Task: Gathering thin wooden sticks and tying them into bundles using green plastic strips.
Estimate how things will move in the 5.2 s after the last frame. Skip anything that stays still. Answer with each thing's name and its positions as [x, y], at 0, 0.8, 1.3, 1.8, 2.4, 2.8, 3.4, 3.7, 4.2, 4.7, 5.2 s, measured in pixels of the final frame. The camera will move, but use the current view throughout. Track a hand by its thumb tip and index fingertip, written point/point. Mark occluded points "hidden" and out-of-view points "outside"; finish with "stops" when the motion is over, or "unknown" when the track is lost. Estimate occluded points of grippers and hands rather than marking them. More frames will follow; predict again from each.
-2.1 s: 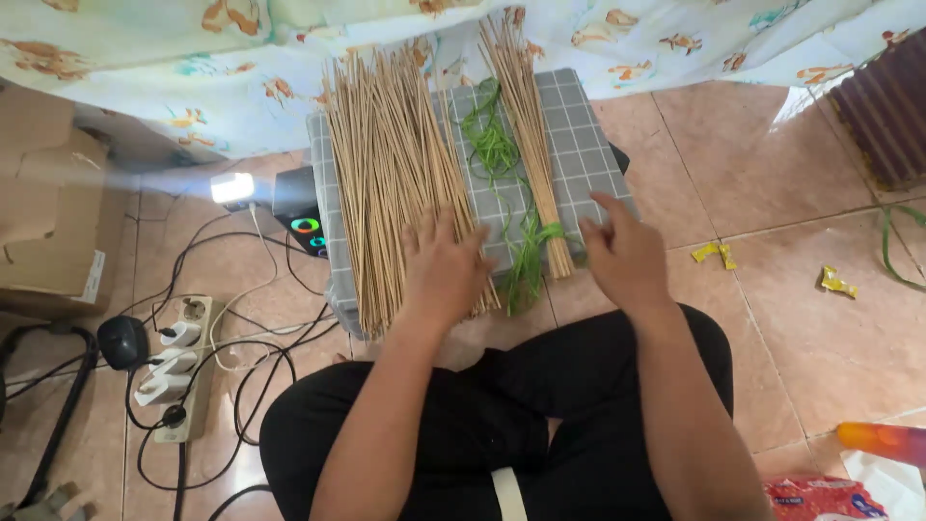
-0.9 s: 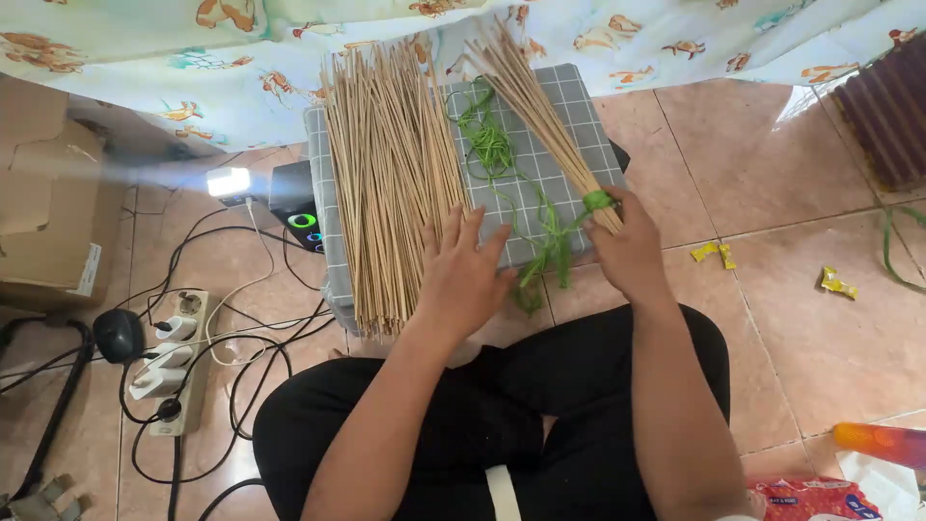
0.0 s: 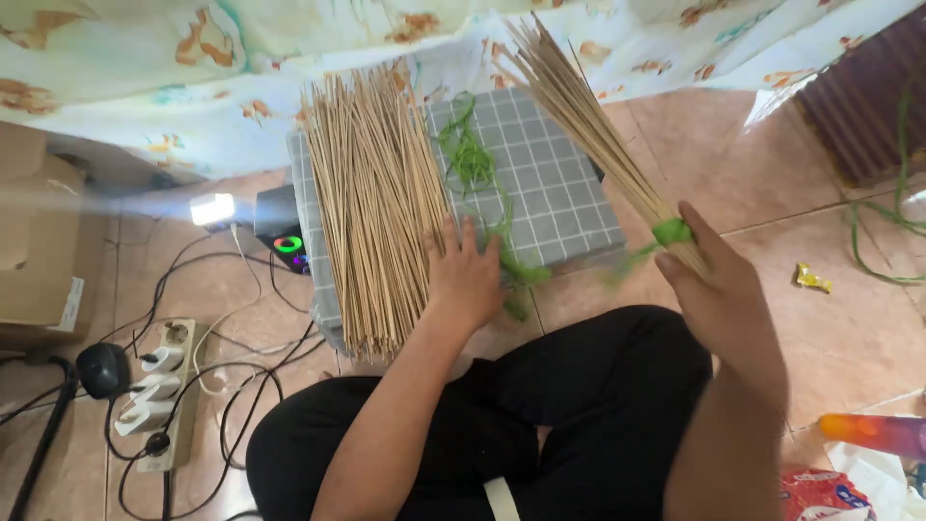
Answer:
bundle of thin wooden sticks: [605, 145] [282, 171] [283, 152] [226, 164] [370, 161] [347, 154] [275, 158] [221, 197] [223, 207] [238, 196] [191, 227]
green plastic strip: [667, 233] [510, 294] [459, 296] [443, 272] [458, 295] [465, 304] [475, 293] [461, 271] [461, 263] [470, 278] [528, 245]
left hand: [502, 286]/[489, 235] [475, 235]/[480, 216] [432, 216]/[438, 204] [389, 204]/[400, 200] [439, 213]/[446, 229] [416, 205]/[421, 209] [392, 201]/[426, 208] [348, 203]/[391, 212] [337, 203]/[373, 211] [367, 207]/[408, 218] [264, 203]/[299, 205]
right hand: [668, 267]/[684, 210] [547, 302]/[576, 204] [482, 292]/[476, 285] [466, 300]/[464, 302] [471, 295]/[475, 297] [546, 286]/[543, 304] [543, 242]/[521, 214] [481, 275]/[477, 264] [536, 253]/[505, 237] [468, 281]/[471, 255] [553, 251]/[549, 232]

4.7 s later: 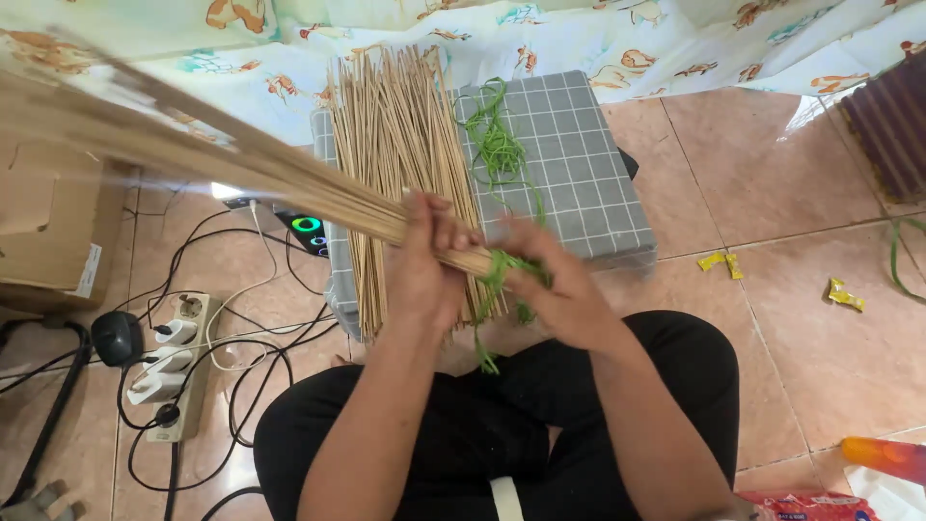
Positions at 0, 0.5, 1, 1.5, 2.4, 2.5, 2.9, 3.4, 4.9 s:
bundle of thin wooden sticks: [272, 174] [221, 203] [269, 180] [408, 156] [379, 173] [377, 174] hidden hidden hidden
green plastic strip: [503, 272] [558, 242] [524, 152] [537, 138] stops
folded green plastic strip: [534, 275] [534, 275] [534, 275] [534, 275] [534, 275] [534, 275] [534, 275] [532, 271] [553, 222]
left hand: [400, 193]/[441, 207] [296, 183]/[331, 187] [358, 196]/[389, 210] [459, 225]/[421, 225] [403, 211]/[371, 189] [410, 210]/[372, 193] [390, 205]/[355, 185] [360, 221]/[330, 199] [366, 226]/[344, 216]
right hand: [497, 275]/[500, 249] [582, 250]/[579, 230] [544, 152]/[588, 114] [466, 327]/[477, 273] [517, 273]/[543, 228] [515, 272]/[541, 228] [538, 263]/[553, 233] [545, 230]/[541, 209] [556, 229]/[549, 210]

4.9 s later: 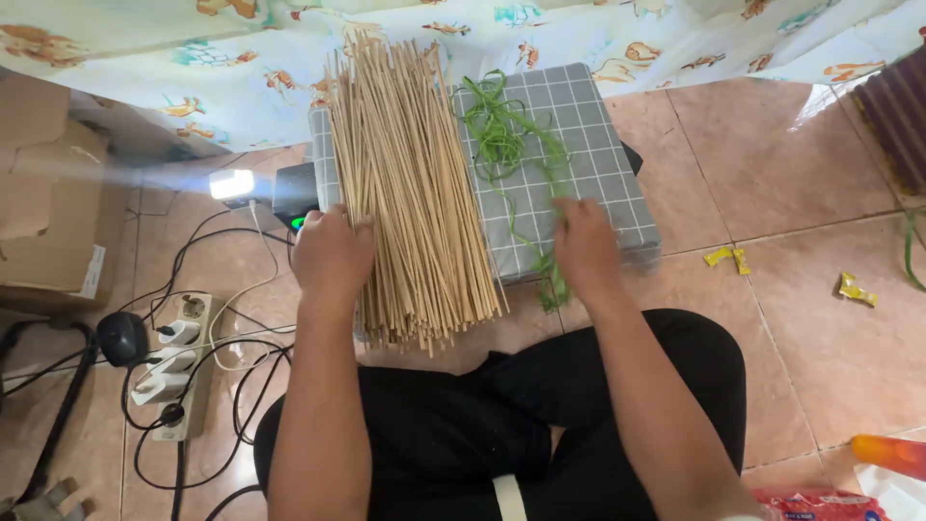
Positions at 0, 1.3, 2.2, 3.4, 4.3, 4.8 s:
bundle of thin wooden sticks: hidden [357, 183] [341, 177] [336, 171] [340, 159] [396, 144]
left hand: [367, 223]/[345, 214] [363, 225]/[358, 223] [367, 220]/[348, 210] [361, 216]/[353, 221] [373, 207]/[374, 217] [434, 214]/[438, 208]
right hand: [561, 224]/[553, 204] [545, 222]/[554, 205] [534, 233]/[544, 212] [532, 234]/[542, 213] [528, 237]/[539, 217] [543, 220]/[556, 203]

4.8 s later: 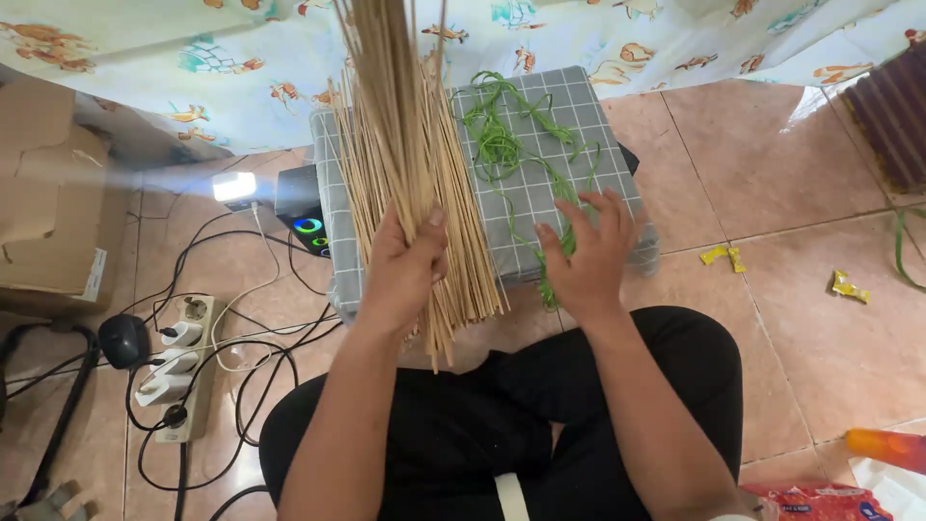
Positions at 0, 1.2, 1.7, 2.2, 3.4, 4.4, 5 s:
bundle of thin wooden sticks: [401, 145] [565, 124] [594, 123] [352, 152] [348, 129] [370, 136] [360, 148]
small bunch of wooden sticks: hidden hidden hidden hidden [476, 177] [433, 168] hidden
left hand: [437, 213]/[441, 208] [528, 204]/[513, 236] [539, 256]/[541, 245] [424, 214]/[449, 217] [424, 216]/[449, 220] [460, 225]/[485, 217] [499, 231]/[511, 229]
right hand: [543, 219]/[555, 204] [495, 173]/[495, 157] [499, 184]/[499, 154] [495, 275]/[512, 242] [515, 264]/[505, 261] [510, 283]/[490, 293] [535, 267]/[504, 246]

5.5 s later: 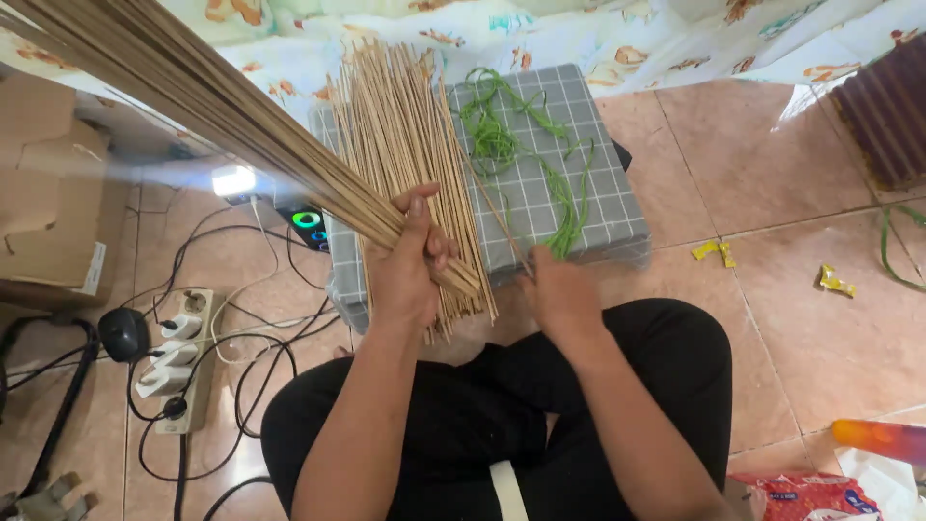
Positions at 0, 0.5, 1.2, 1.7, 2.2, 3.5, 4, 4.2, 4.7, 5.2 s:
bundle of thin wooden sticks: [289, 152] [314, 149] [291, 153] [318, 151] [322, 146] [311, 148] [312, 163] [324, 156] [361, 161] [354, 158]
single thin wooden stick: [496, 214] [512, 227] hidden hidden hidden hidden hidden hidden hidden hidden
few thin wooden sticks: hidden hidden [465, 221] [482, 211] [502, 196] hidden hidden hidden hidden hidden
single thin wooden stick: hidden hidden hidden hidden hidden [488, 205] [512, 215] [503, 239] hidden hidden
left hand: [415, 199]/[433, 189] [428, 210]/[453, 199] [425, 208]/[435, 190] [427, 209]/[438, 193] [422, 208]/[436, 194] [449, 211]/[449, 199] [413, 204]/[427, 190] [427, 213]/[437, 193] [497, 241]/[498, 228] [495, 232]/[500, 220]
right hand: [524, 282]/[536, 264] [554, 297]/[546, 277] [493, 297]/[498, 271] [504, 277]/[507, 265] [546, 267]/[545, 273] [518, 262]/[528, 251] [567, 282]/[560, 268] [551, 287]/[544, 275] [530, 275]/[505, 273] [535, 271]/[496, 259]

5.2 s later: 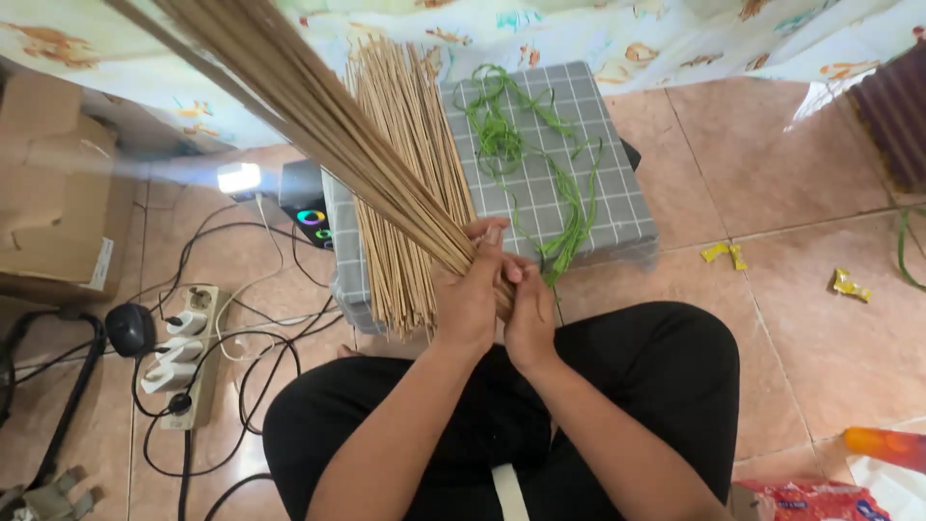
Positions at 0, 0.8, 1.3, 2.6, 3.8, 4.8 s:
bundle of thin wooden sticks: [354, 152] [455, 138] [486, 136] [460, 123] [354, 142] [339, 141]
long green plastic strip: hidden [554, 227] [537, 221] [499, 238] [511, 233] [481, 242]
left hand: [498, 230]/[503, 218] [513, 248]/[512, 228] [527, 241]/[525, 240] [476, 223]/[475, 238] [438, 200]/[462, 218] [452, 204]/[463, 242]
right hand: [539, 271]/[499, 257] [554, 197]/[559, 199] [558, 170]/[565, 176] [701, 306]/[755, 255] [480, 271]/[475, 262] [461, 306]/[479, 292]

